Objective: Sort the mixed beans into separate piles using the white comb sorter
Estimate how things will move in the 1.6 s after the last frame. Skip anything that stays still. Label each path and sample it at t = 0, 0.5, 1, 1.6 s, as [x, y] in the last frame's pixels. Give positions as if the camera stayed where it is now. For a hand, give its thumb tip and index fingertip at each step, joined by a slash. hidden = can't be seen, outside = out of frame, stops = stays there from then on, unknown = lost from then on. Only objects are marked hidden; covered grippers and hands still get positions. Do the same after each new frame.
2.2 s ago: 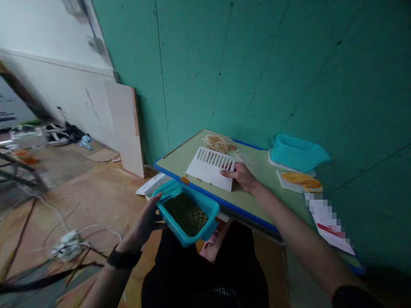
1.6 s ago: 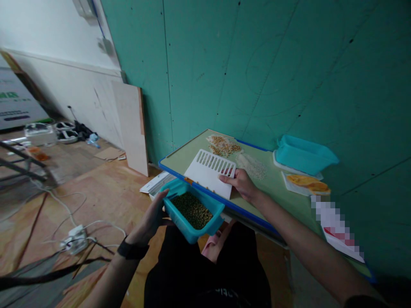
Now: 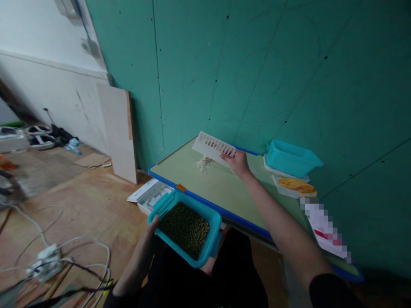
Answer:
white slotted comb sorter: [214, 148] [208, 155] stops

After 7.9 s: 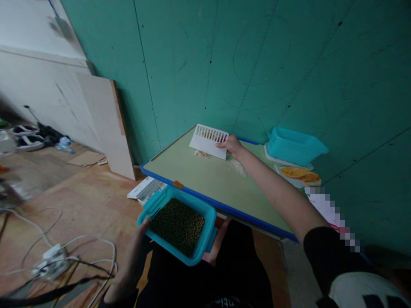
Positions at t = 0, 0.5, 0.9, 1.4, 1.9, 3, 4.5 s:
white slotted comb sorter: [209, 141] [205, 144] [204, 147] [201, 148] [201, 151] [205, 161] [201, 169]
right hand: [215, 146]/[215, 140] [213, 150]/[211, 143] [213, 152]/[210, 145] [208, 152]/[207, 146] [210, 157]/[208, 149] [209, 168]/[211, 161] [209, 177]/[207, 175]

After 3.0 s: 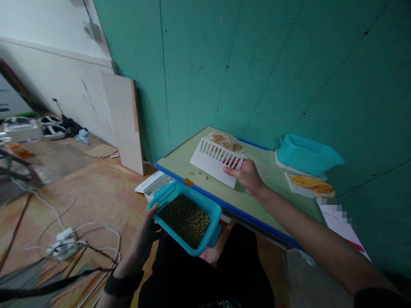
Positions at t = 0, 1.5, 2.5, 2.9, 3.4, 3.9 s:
white slotted comb sorter: [217, 162] [213, 168] [234, 168] [232, 169] [225, 171] [219, 174]
right hand: [221, 168]/[222, 162] [220, 177]/[218, 175] [240, 174]/[239, 171] [237, 176]/[237, 172] [231, 177]/[230, 174] [226, 183]/[225, 179]

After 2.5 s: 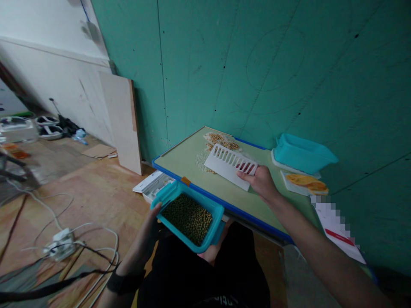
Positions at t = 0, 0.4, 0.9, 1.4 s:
white slotted comb sorter: [231, 166] [228, 168] [221, 169] [216, 172]
right hand: [236, 172]/[235, 169] [232, 174]/[233, 171] [227, 175]/[226, 172] [221, 180]/[221, 177]

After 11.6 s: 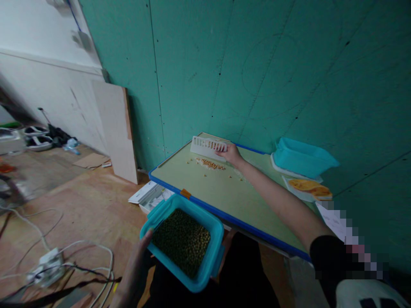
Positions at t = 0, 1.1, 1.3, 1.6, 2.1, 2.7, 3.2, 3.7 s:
white slotted comb sorter: [209, 148] [196, 153] [194, 155] [191, 157] [188, 164] [195, 181] [264, 174] [267, 185]
teal plastic container of beans: [182, 241] [181, 240] [175, 235] [167, 228] [166, 218] [174, 224] hidden hidden
right hand: [214, 154]/[215, 149] [203, 158]/[202, 154] [200, 159]/[199, 156] [198, 161]/[197, 158] [194, 169]/[195, 163] [203, 187]/[201, 183] [268, 184]/[268, 182] [274, 192]/[273, 196]

